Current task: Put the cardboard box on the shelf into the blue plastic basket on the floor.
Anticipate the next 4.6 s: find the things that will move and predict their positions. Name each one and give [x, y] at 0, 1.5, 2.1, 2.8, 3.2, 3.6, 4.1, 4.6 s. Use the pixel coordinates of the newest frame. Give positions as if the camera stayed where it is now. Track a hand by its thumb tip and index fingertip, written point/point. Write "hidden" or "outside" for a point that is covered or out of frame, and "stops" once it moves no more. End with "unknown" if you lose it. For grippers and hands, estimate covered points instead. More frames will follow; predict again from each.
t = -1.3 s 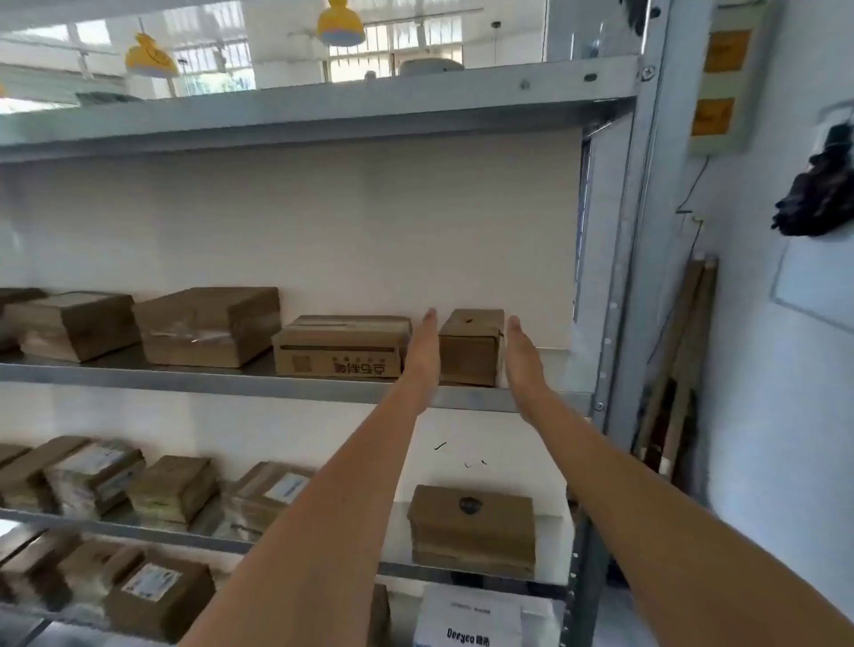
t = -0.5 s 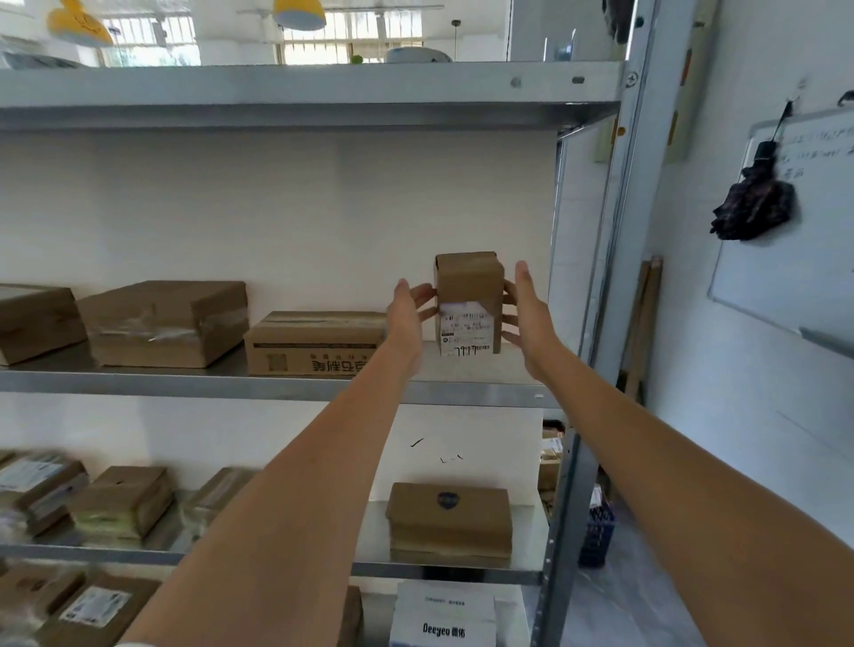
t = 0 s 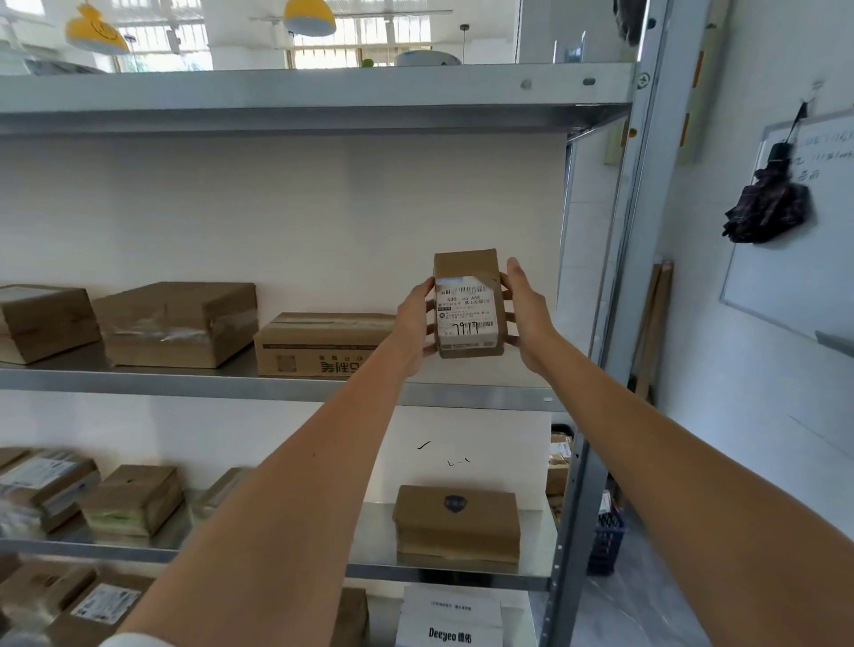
small narrow cardboard box: [468, 303] [488, 346] stops
flat cardboard box with blue tape: [323, 345] [323, 345] [309, 340] [305, 297] [308, 296] [317, 309] [306, 334] [306, 334]
left hand: [437, 281]/[451, 294] [279, 292]/[273, 280] [255, 338]/[265, 333] [236, 285]/[263, 281] [239, 288]/[264, 293] [245, 288]/[274, 302] [204, 277]/[208, 265] [81, 284]/[79, 273]
right hand: [513, 263]/[483, 286] [390, 304]/[403, 284] [375, 315]/[391, 336] [399, 276]/[386, 289] [399, 266]/[382, 292] [397, 274]/[387, 303] [329, 288]/[359, 273] [194, 297]/[235, 307]

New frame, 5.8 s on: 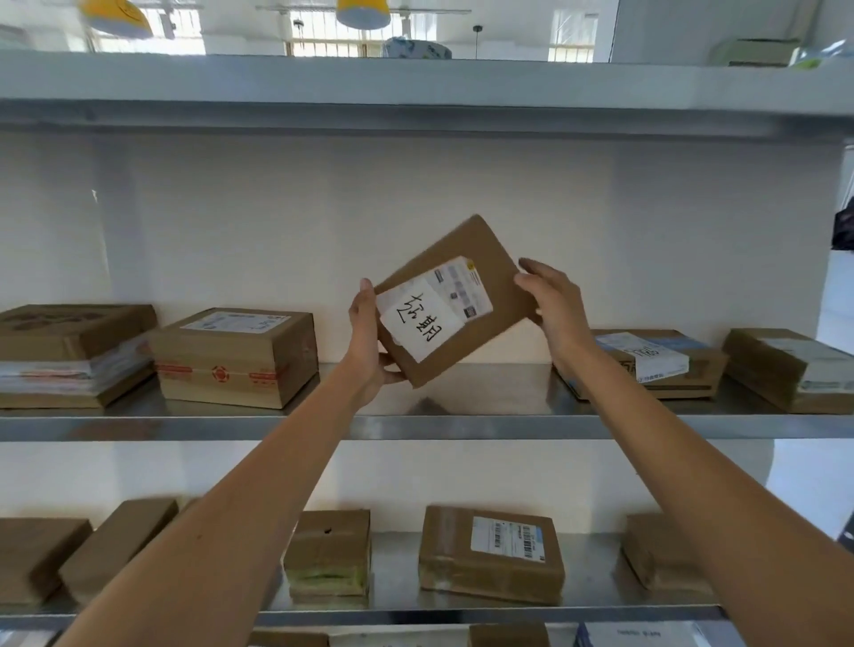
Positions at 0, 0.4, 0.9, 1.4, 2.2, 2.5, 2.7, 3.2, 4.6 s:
cardboard box with handwritten note and yellow-marked label: [451, 300] [467, 291] [462, 285] [498, 293] outside outside hidden hidden outside
left hand: [368, 282]/[392, 305] [402, 290]/[409, 312] [409, 267]/[437, 278] [441, 269]/[461, 265] outside outside unknown
right hand: [514, 272]/[513, 258] [499, 247]/[546, 225] [519, 250]/[514, 239] [563, 266]/[558, 256] outside unknown

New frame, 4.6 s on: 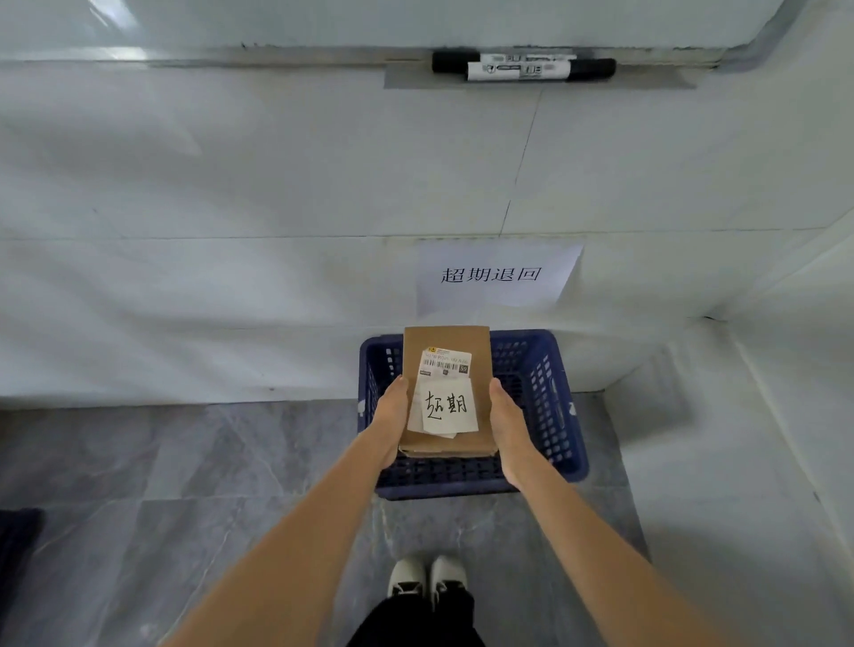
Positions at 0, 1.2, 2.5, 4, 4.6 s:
cardboard box with handwritten note and yellow-marked label: [447, 391] [409, 404] [394, 549] hidden hidden
left hand: [402, 378]/[425, 386] [387, 391]/[388, 397] outside unknown
right hand: [492, 382]/[487, 388] [427, 402]/[415, 410] [49, 465]/[47, 366] unknown

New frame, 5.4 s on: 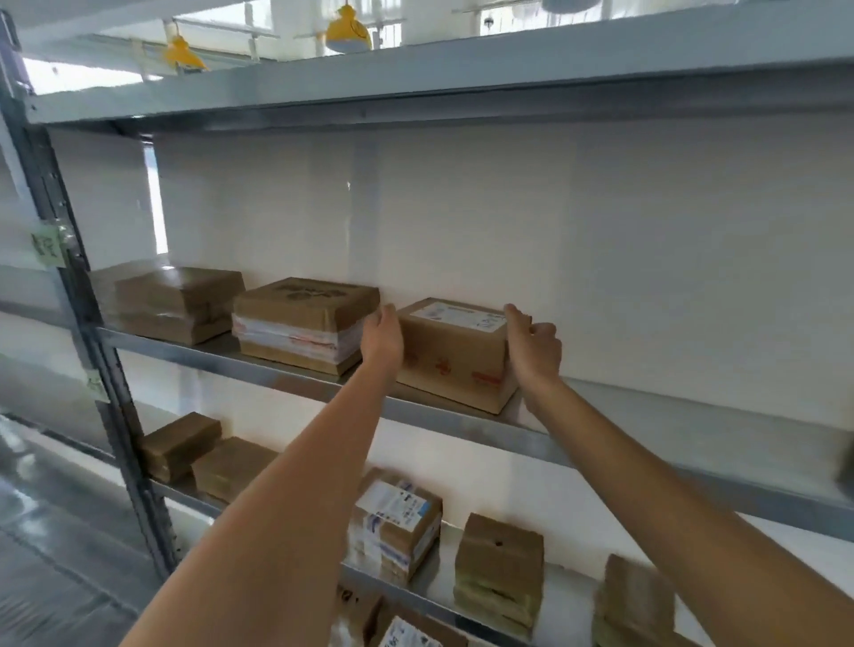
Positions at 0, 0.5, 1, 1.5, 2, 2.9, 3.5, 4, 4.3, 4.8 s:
cardboard box with red-printed tape: [454, 352] [463, 328] [498, 364] [541, 370] stops
cardboard box with white tape, black print and handwritten note: [304, 323] [304, 323] [304, 323] [304, 323] [303, 322] [298, 294] [319, 298] [309, 306] [331, 322] [501, 551]
left hand: [388, 308]/[380, 313] [381, 345]/[386, 336] [414, 332]/[431, 335] [282, 293]/[288, 282] [221, 308]/[243, 311] [197, 260]/[238, 274] [198, 282]/[239, 317] [218, 279]/[269, 286] [242, 292]/[291, 309] [392, 463]/[445, 495]
right hand: [511, 307]/[526, 330] [518, 331]/[518, 309] [534, 338]/[550, 349] [341, 311]/[366, 286] [303, 315]/[336, 320] [308, 279]/[321, 276] [301, 243]/[330, 251] [318, 272]/[290, 286] [328, 279]/[332, 280] [545, 571]/[561, 542]

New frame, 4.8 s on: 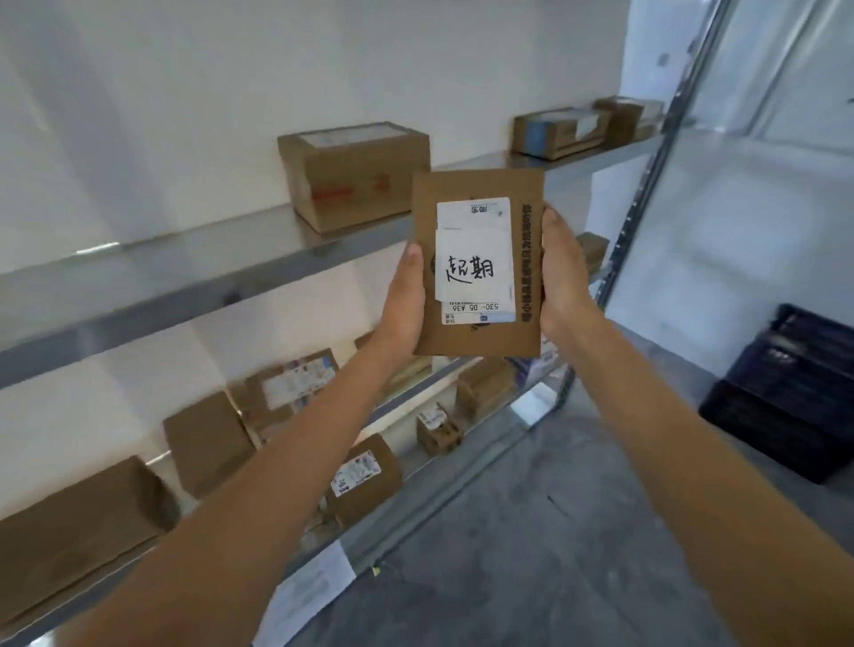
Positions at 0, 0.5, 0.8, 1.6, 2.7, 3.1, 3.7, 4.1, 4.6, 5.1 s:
cardboard box with white tape, black print and handwritten note: [476, 263] [691, 352] [727, 375] [824, 357] outside outside [814, 370] [806, 368] stops
left hand: [414, 244]/[441, 251] [649, 321]/[640, 317] [692, 337]/[686, 330] [818, 316]/[814, 321] outside/[851, 301] outside/[849, 297] [807, 343]/[807, 357] [808, 342]/[802, 347] [801, 338]/[801, 339] outside/[850, 264]
right hand: [543, 215]/[521, 215] [772, 340]/[730, 343] [806, 362]/[769, 364] outside outside outside [852, 362]/[831, 368] [837, 364]/[815, 369] [849, 355]/[844, 368] outside

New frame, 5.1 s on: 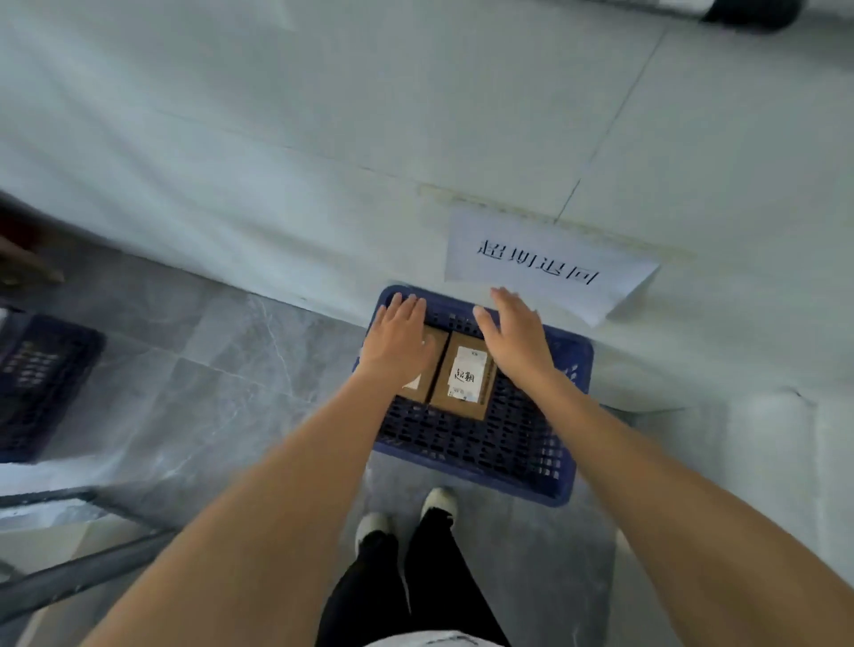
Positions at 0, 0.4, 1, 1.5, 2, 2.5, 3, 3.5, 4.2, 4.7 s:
left hand: [428, 331]/[418, 290] [183, 373]/[138, 321] unknown
right hand: [477, 307]/[493, 286] [219, 353]/[226, 291] unknown

